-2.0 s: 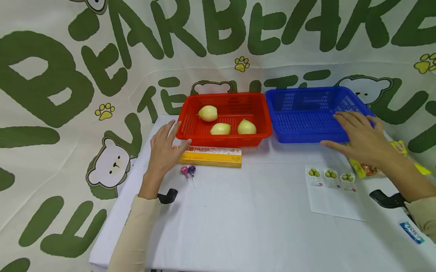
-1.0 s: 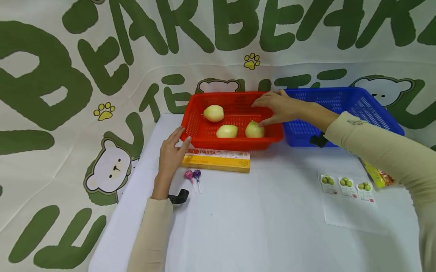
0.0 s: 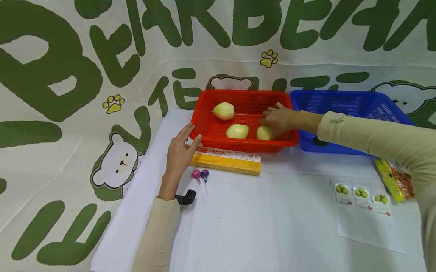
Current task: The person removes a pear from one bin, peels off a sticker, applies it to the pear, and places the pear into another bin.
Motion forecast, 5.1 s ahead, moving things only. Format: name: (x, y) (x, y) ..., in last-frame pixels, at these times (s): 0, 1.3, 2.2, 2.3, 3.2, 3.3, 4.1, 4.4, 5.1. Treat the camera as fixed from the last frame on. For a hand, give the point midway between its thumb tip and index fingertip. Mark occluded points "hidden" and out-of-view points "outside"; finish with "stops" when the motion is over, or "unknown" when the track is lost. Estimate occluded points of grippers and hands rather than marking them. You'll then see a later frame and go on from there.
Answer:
pale yellow pear: (266, 133) (294, 131) (294, 189) (293, 191) (287, 192) (288, 192) (297, 198) stops
left hand: (193, 131) (193, 131) (193, 130) (193, 130) (193, 130) (193, 131) (206, 129) (296, 174) (349, 222)
right hand: (261, 133) (290, 131) (288, 189) (287, 191) (286, 195) (286, 196) (305, 196) (337, 193) (353, 201)

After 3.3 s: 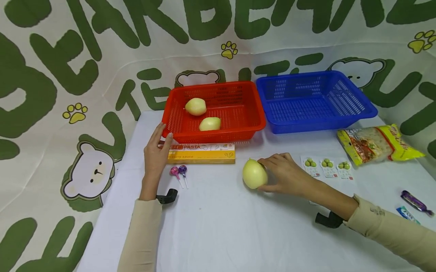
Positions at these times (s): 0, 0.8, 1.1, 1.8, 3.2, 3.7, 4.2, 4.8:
white sticker with pear picture: (311, 166) (311, 166) (311, 166) (311, 166) (288, 156) (263, 162) (259, 169) (260, 170)
left hand: (162, 129) (171, 126) (255, 156) (314, 193) (283, 161) (256, 165) (251, 173) (253, 165)
right hand: (255, 178) (271, 176) (299, 169) (316, 174) (301, 163) (267, 165) (262, 172) (258, 168)

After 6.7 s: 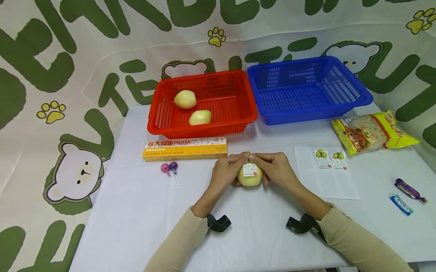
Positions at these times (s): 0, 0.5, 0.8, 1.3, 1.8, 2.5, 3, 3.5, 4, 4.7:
pale yellow pear: (250, 173) (250, 171) (250, 172) (250, 175) (250, 173) (258, 168) (272, 87) (287, 68) (280, 87) (279, 88)
white sticker with pear picture: (250, 166) (250, 162) (248, 165) (251, 169) (251, 168) (258, 160) (271, 77) (288, 60) (282, 81) (280, 82)
left hand: (246, 155) (245, 154) (248, 160) (247, 168) (247, 171) (254, 166) (265, 83) (282, 64) (276, 87) (276, 62)
right hand: (247, 157) (249, 156) (247, 160) (249, 168) (250, 171) (337, 104) (361, 95) stops

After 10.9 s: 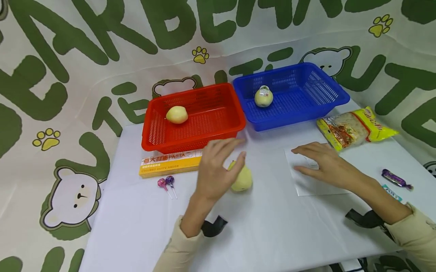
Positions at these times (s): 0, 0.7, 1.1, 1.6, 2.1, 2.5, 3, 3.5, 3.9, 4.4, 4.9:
white sticker with pear picture: (310, 160) (310, 160) (311, 158) (319, 149) (297, 157) (258, 153) (238, 166) (238, 171) stops
left hand: (239, 148) (304, 167) (303, 169) (304, 169) (287, 157) (251, 155) (230, 168) (229, 176) (233, 167) stops
right hand: (292, 163) (313, 158) (309, 152) (319, 144) (299, 150) (264, 153) (243, 166) (242, 172) (239, 169) (236, 167) (235, 165)

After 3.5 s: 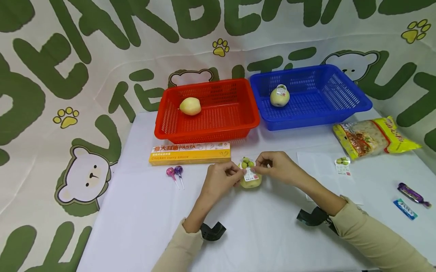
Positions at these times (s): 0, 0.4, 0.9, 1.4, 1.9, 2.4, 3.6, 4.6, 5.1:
pale yellow pear: (250, 176) (250, 176) (250, 176) (249, 176) (249, 175) (250, 176) (250, 176) (267, 135) (296, 83)
white sticker with pear picture: (249, 169) (249, 169) (249, 167) (248, 168) (249, 166) (250, 168) (252, 173) (266, 130) (298, 76)
left hand: (240, 174) (244, 165) (245, 162) (244, 161) (244, 160) (244, 159) (247, 174) (265, 133) (294, 81)
right hand: (252, 171) (249, 168) (246, 165) (246, 163) (246, 161) (248, 160) (250, 173) (364, 97) (359, 103)

